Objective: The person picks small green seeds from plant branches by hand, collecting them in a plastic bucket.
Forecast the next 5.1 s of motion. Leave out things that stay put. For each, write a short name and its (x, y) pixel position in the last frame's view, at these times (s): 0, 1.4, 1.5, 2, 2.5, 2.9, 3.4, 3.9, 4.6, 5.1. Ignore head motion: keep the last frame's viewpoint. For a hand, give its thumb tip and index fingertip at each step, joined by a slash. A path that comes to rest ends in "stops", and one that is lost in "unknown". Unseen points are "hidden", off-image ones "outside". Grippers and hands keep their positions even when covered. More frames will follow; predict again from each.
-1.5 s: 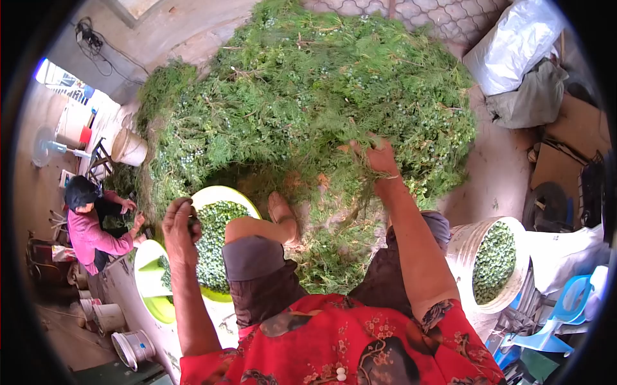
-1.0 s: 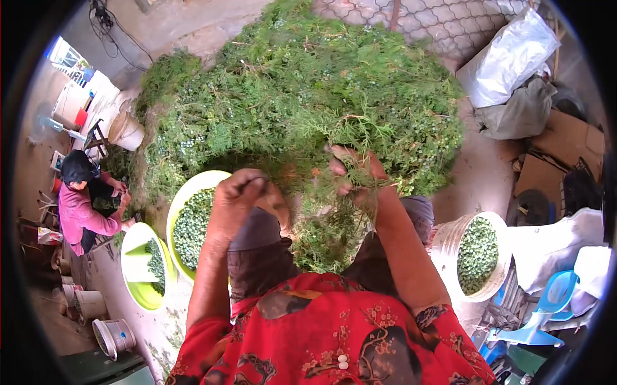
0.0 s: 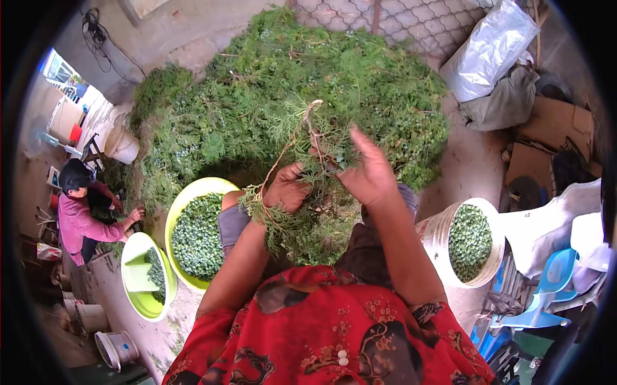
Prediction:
forked green cypress branch: (301, 159) (330, 143) (330, 143) (319, 148) (325, 148) (313, 152) (334, 153) (327, 159) (340, 157) (336, 164)
handful of green seeds: hidden (303, 176) (302, 177) (295, 180) (288, 183) (286, 184) (284, 186) (281, 183) (286, 183) (280, 185)
left hand: (290, 170)/(303, 163) (297, 156)/(304, 159) (303, 162)/(307, 163) (296, 164)/(293, 162) (280, 163)/(283, 164) (278, 159)/(276, 169) (275, 174)/(279, 170) (296, 182)/(293, 185) (277, 175)/(281, 169) (267, 171)/(276, 168)
right hand: (354, 126)/(337, 122) (329, 144)/(324, 155) (334, 141)/(335, 156) (314, 150)/(312, 146) (331, 136)/(335, 145) (292, 184)/(285, 173) (315, 160)/(316, 154) (290, 179)/(290, 188) (309, 165)/(303, 176) (299, 170)/(290, 178)

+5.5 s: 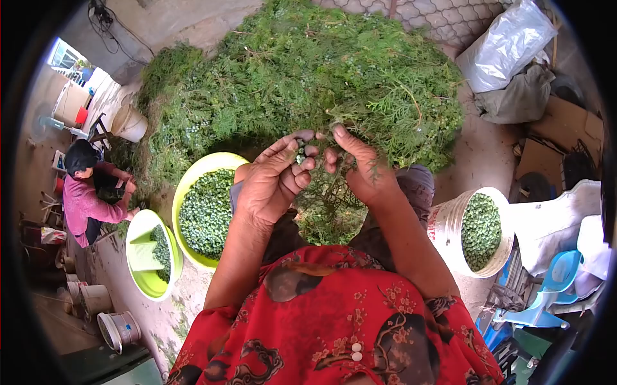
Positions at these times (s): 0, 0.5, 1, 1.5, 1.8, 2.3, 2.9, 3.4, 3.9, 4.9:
forked green cypress branch: (366, 135) (346, 145) (351, 145) (349, 152) (345, 156) (363, 155) (357, 152) (386, 113) (348, 135) (370, 120)
handful of green seeds: (300, 153) (286, 158) (273, 164) hidden hidden hidden hidden hidden hidden hidden
left hand: (294, 141)/(306, 134) (295, 148)/(298, 143) (264, 149)/(273, 141) (271, 202)/(273, 201) (323, 191)/(321, 188) (320, 199)/(330, 210) (316, 200)/(316, 215) (201, 201)/(196, 202) (314, 158)/(300, 119) (209, 196)/(208, 184)
right hand: (341, 125)/(329, 142) (306, 155)/(301, 161) (352, 122)/(340, 122) (391, 105)/(376, 106) (390, 106)/(375, 108) (406, 99)/(402, 104) (392, 103)/(392, 107) (433, 80)/(438, 88) (397, 82)/(393, 81) (412, 91)/(415, 96)

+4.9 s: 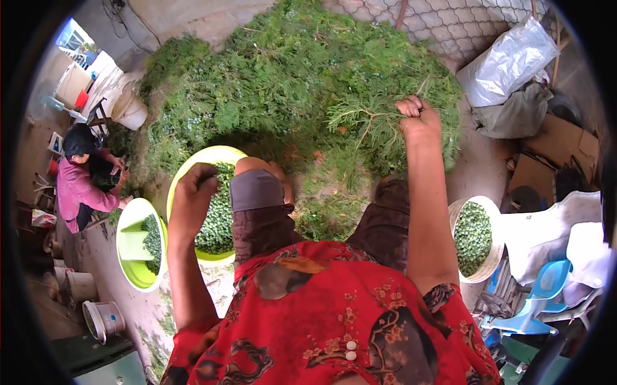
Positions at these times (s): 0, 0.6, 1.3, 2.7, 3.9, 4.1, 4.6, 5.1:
forked green cypress branch: (376, 123) (346, 127) (356, 130) (366, 135) (352, 128) (335, 135) (341, 140) (352, 158)
left hand: (216, 182)/(216, 170) (361, 174)/(351, 180) (340, 199)/(345, 187) (344, 175)/(346, 183) (306, 171)/(304, 129) (326, 150)/(317, 115) (325, 149)/(323, 130) (325, 176)/(339, 180)
right hand: (417, 99)/(420, 104) (392, 85)/(395, 93) (399, 92)/(403, 98) (404, 99)/(401, 101) (399, 79)/(393, 76) (373, 87)/(364, 84) (368, 101)/(354, 103) (394, 103)/(398, 113)

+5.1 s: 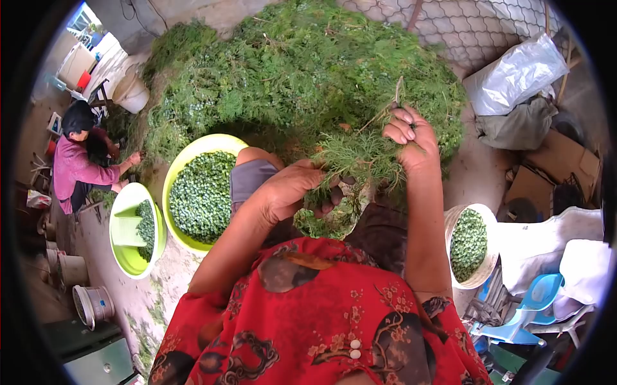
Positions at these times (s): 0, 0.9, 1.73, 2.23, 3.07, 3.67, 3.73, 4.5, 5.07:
forked green cypress branch: (362, 156) (376, 148) (379, 154) (416, 148) (390, 153) (369, 121) (367, 122) (300, 129) (164, 223)
left hand: (335, 172)/(347, 177) (314, 157)/(319, 162) (330, 142)/(326, 153) (300, 142)/(328, 149) (188, 197)/(182, 179) (315, 151)/(293, 121) (334, 160)/(304, 118) (272, 149)/(274, 133) (141, 207)/(143, 213)
right hand: (407, 104)/(411, 115) (421, 110)/(421, 113) (422, 118)/(425, 126) (457, 123)/(462, 138) (434, 121)/(437, 134) (359, 114)/(336, 112) (360, 113)/(335, 112) (333, 144)/(323, 129) (323, 134)/(313, 130)

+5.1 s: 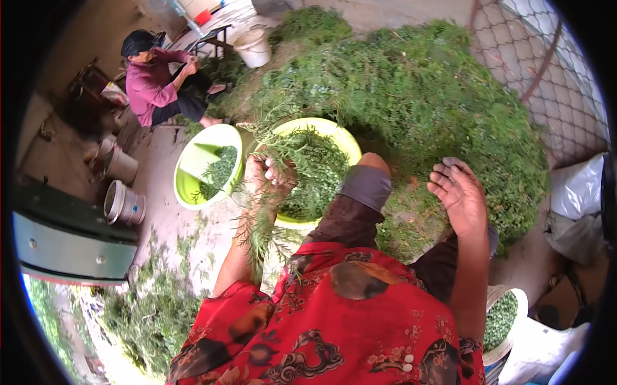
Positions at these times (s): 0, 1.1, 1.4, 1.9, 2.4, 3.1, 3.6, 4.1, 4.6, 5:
small green cypress sprig: hidden hidden hidden (507, 188) (504, 179) (498, 134) (483, 147) (484, 155) (488, 156) (493, 153)
left hand: (263, 145)/(264, 151) (238, 164)/(236, 166) (435, 122)/(433, 119) (506, 194)/(508, 188) (500, 165)/(500, 163) (490, 125)/(493, 122) (484, 127)/(486, 128) (480, 151)/(483, 144) (480, 150)/(481, 145) (484, 141)/(483, 143)
right hand: (456, 168)/(448, 161) (440, 190)/(440, 188) (443, 195)/(440, 193) (441, 201)/(439, 195) (451, 207)/(447, 203) (490, 150)/(499, 147) (485, 147)/(480, 149) (488, 152)/(486, 153) (497, 151)/(492, 153) (502, 155)/(499, 155)

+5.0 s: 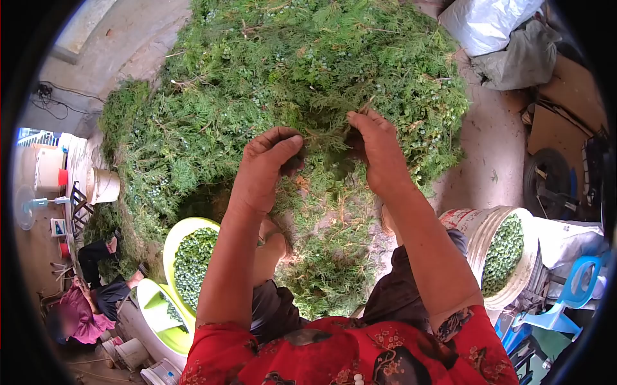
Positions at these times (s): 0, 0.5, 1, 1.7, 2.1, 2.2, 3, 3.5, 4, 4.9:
small green cypress sprig: (333, 133) (326, 148) (324, 150) (330, 139) (329, 144) (326, 145) (321, 142) (352, 128) (326, 137) (343, 136)
left hand: (298, 139)/(301, 139) (295, 136)/(297, 138) (298, 132)/(302, 137) (279, 132)/(281, 133) (309, 152)/(302, 149) (315, 152)/(305, 152) (303, 142)/(303, 136) (269, 143)/(276, 139) (313, 142)/(313, 143) (336, 157)/(334, 153)
right hand: (354, 114)/(348, 117) (310, 137)/(307, 139) (320, 134)/(319, 141) (328, 127)/(327, 130) (326, 122)/(321, 127) (321, 127)/(319, 129) (323, 122)/(317, 127) (365, 103)/(358, 108) (330, 115)/(323, 121) (367, 102)/(359, 108)

